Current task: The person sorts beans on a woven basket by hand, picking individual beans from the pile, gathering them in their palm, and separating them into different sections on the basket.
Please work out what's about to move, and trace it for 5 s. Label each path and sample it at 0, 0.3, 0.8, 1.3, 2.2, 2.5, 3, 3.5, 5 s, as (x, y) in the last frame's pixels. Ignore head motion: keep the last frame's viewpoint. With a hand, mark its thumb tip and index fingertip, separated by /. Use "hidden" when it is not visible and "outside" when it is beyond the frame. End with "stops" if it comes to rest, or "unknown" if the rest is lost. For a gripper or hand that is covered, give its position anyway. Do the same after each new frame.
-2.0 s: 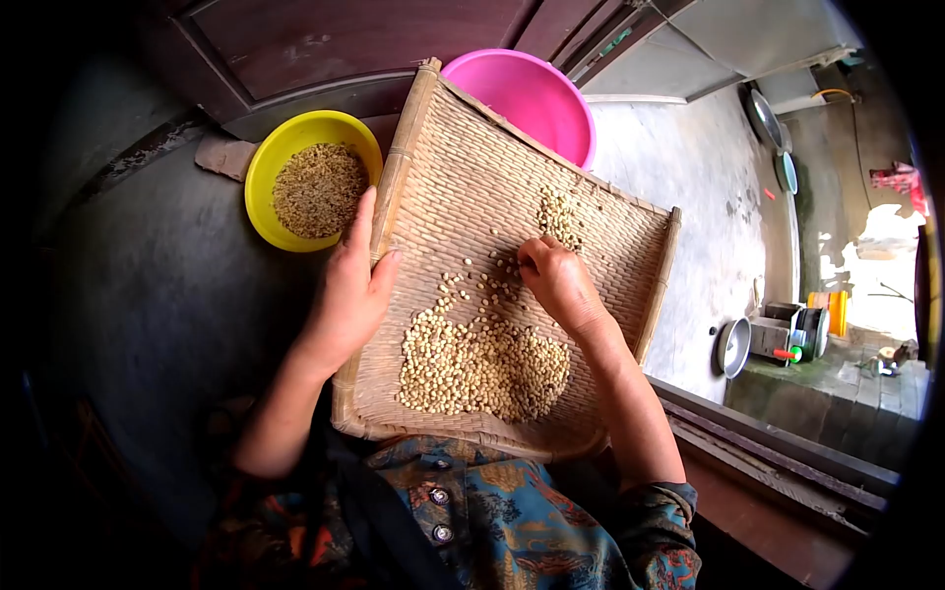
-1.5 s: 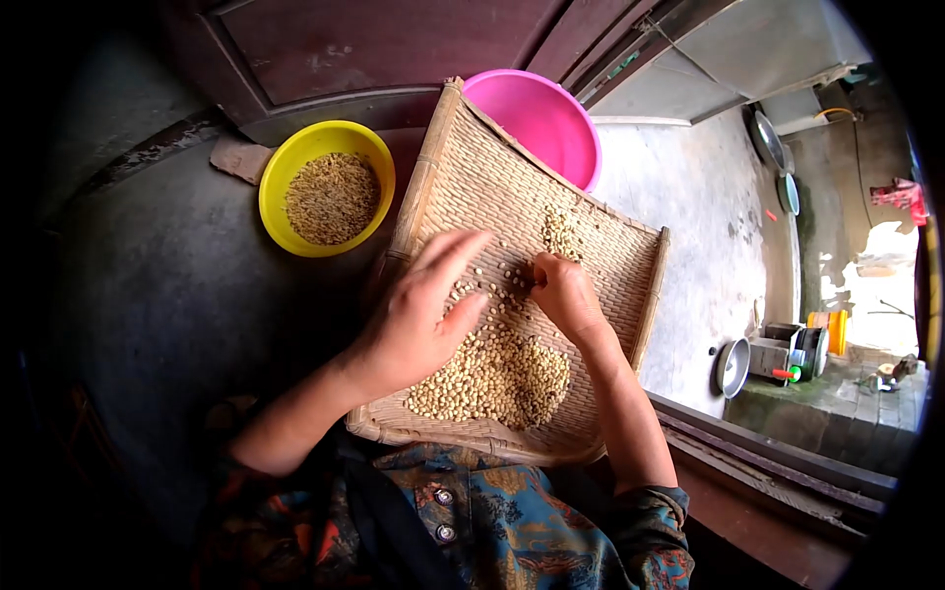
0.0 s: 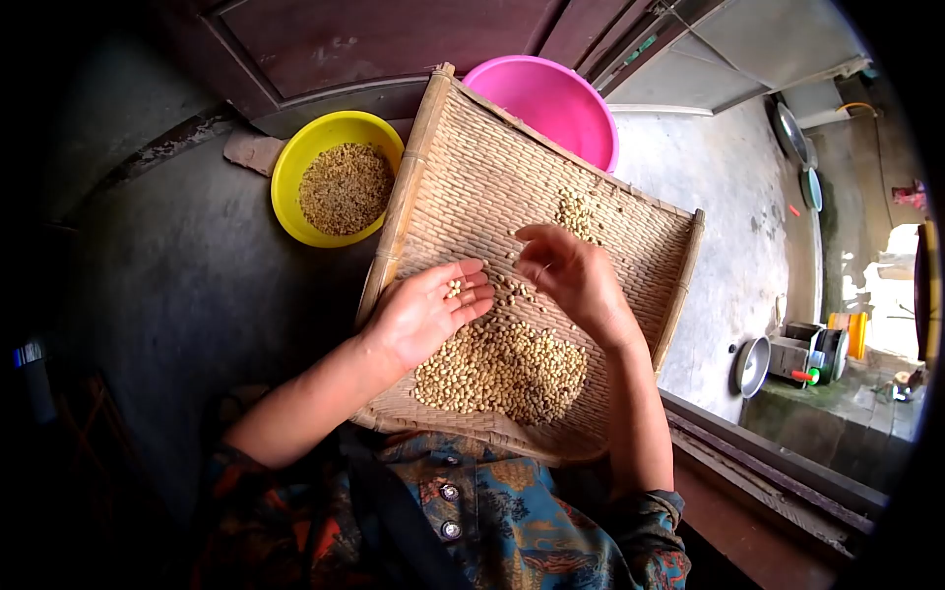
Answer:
small handful of soybeans: (453, 289) (454, 294) (454, 295) (451, 296) (448, 300) (447, 296) (442, 293) (444, 297) (515, 294)
left hand: (454, 266)/(479, 268) (453, 269)/(477, 273) (453, 271)/(476, 274) (452, 273)/(475, 276) (446, 272)/(467, 275) (446, 270)/(467, 273) (433, 250)/(441, 275) (442, 254)/(449, 279) (524, 264)/(532, 279)
right hand: (529, 263)/(526, 244) (527, 249)/(527, 221) (514, 265)/(522, 250) (520, 268)/(522, 256) (492, 266)/(488, 254) (510, 273)/(508, 260) (455, 317)/(453, 301) (542, 267)/(540, 251) (574, 280)/(573, 274)

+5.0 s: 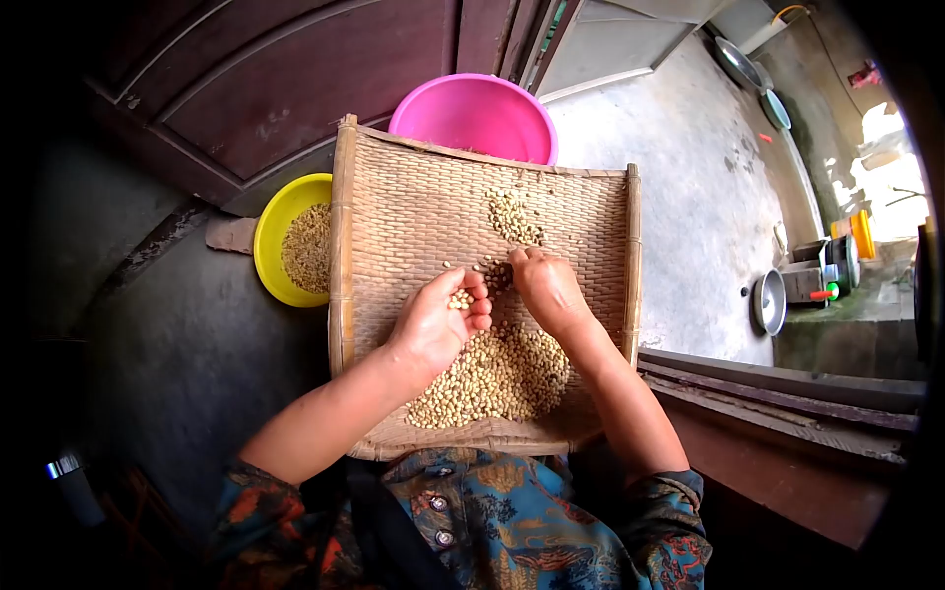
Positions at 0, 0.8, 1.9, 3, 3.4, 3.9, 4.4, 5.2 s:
right hand: (526, 271)/(523, 266) (546, 277)/(543, 272) (553, 294)/(553, 292) (561, 258)/(562, 255) (537, 275)/(538, 271) (536, 293)/(544, 288) (516, 290)/(511, 287) (516, 272)/(514, 267)

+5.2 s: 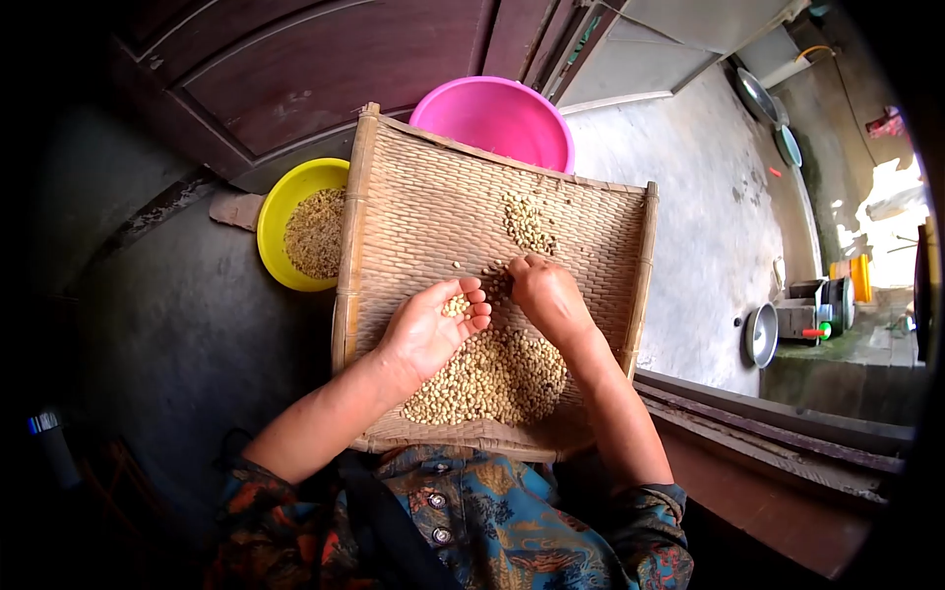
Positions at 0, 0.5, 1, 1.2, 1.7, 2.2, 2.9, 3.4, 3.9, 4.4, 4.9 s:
small handful of soybeans: (456, 307) (445, 299) (441, 297) (439, 296) (436, 294) (433, 292) (421, 284) (445, 164) hidden hidden hidden
right hand: (525, 280)/(523, 275) (518, 267)/(517, 250) (510, 266)/(510, 263) (509, 263)/(508, 262) (509, 268)/(509, 260) (493, 266)/(495, 262) (440, 235)/(444, 227) (453, 363)/(461, 362) (483, 409)/(481, 400) stops

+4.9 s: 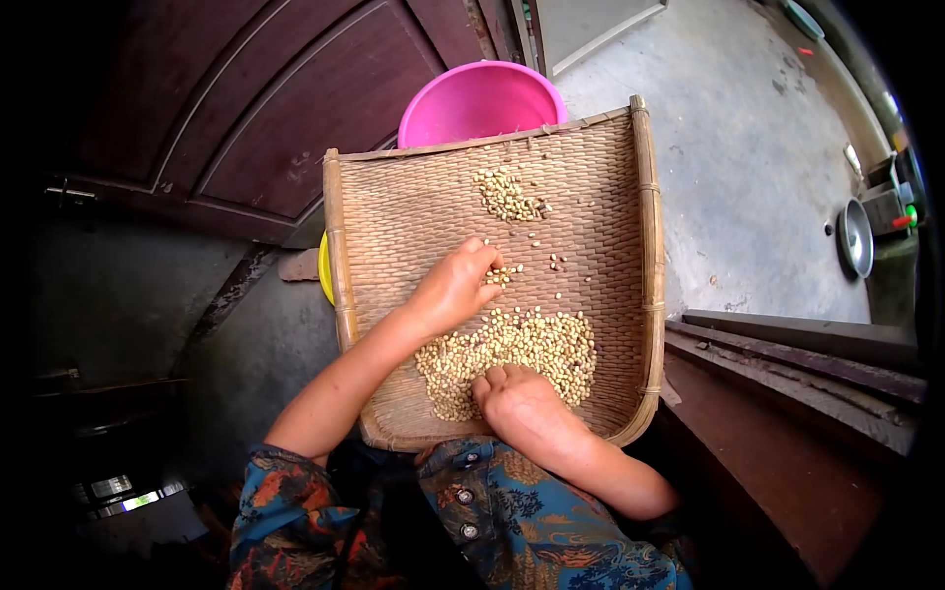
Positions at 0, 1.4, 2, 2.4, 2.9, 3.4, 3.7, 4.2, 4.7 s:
left hand: (496, 286)/(496, 267) (487, 297)/(486, 288) (478, 227)/(479, 225) (497, 252)/(504, 242) (500, 271)/(498, 262) (502, 292)/(505, 285) (496, 294)/(500, 286) (488, 126)/(494, 111) (548, 255)/(552, 251)

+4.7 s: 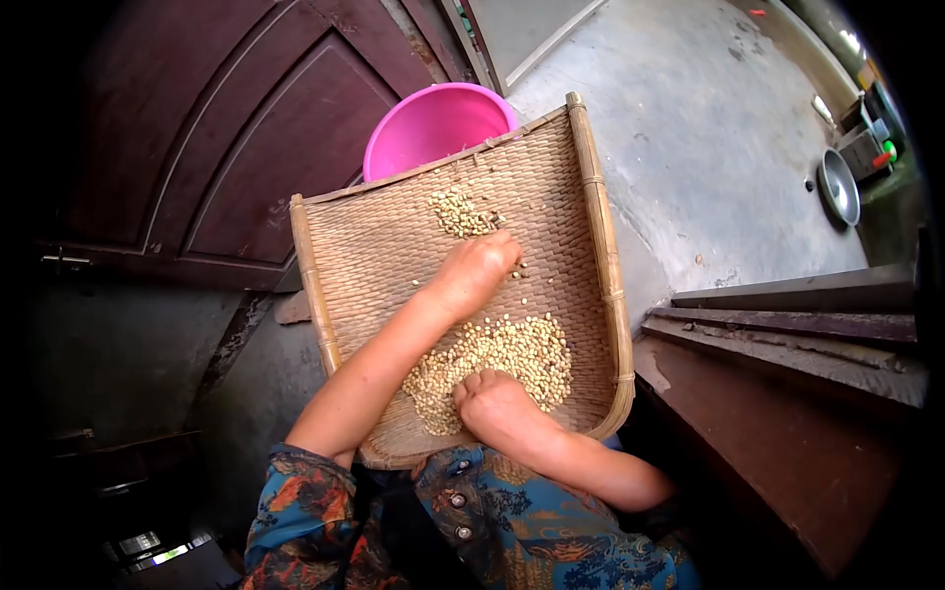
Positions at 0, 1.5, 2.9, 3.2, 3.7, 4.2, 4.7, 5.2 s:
left hand: (507, 264)/(511, 259) (450, 181)/(445, 166) (473, 274)/(477, 265) (491, 269)/(491, 260) (441, 165)/(441, 156) (484, 272)/(491, 273) (455, 245)/(463, 237) (533, 328)/(546, 265)

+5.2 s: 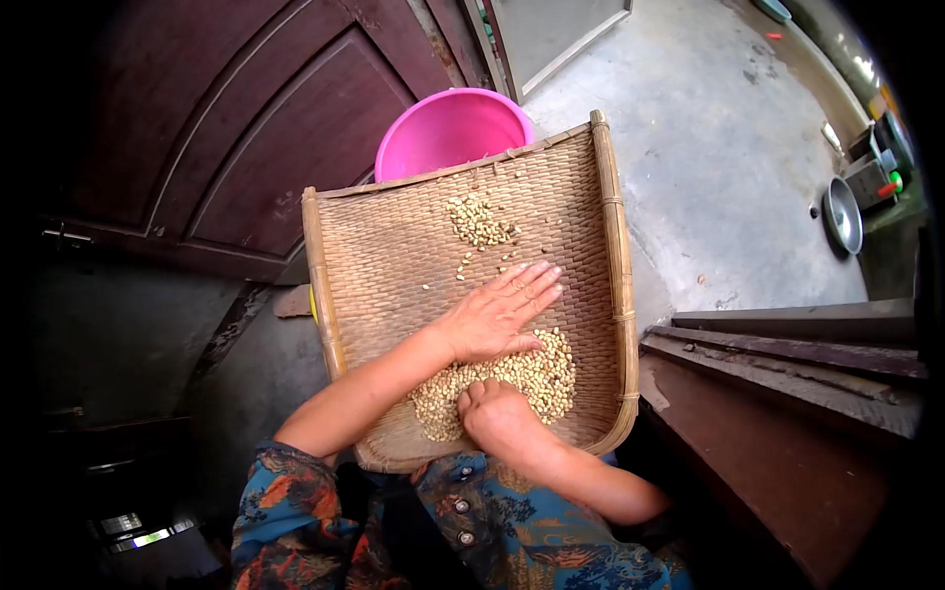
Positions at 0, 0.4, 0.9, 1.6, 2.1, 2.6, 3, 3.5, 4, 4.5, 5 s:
small pile of soybeans: (480, 223) (480, 223) (468, 219) (480, 216) (491, 203) (488, 214) (494, 201) (488, 216) stops
left hand: (542, 341)/(559, 280) (527, 307)/(549, 256) (461, 260)/(428, 201) (482, 225)/(432, 178) (499, 215)/(461, 169) (471, 291)/(438, 227) (512, 218)/(467, 163) (400, 325)/(405, 310) (402, 326)/(411, 309) (427, 303)/(461, 298) (425, 321)/(477, 309)
right hand: (477, 411)/(480, 405) (476, 409)/(478, 404) (481, 411)/(482, 406) (478, 411)/(479, 406) (478, 409)/(481, 404) (476, 412)/(479, 407) (481, 409)/(480, 405) (483, 413)/(475, 402) (423, 380)/(420, 371) (428, 400)/(433, 394) (500, 353)/(490, 341)

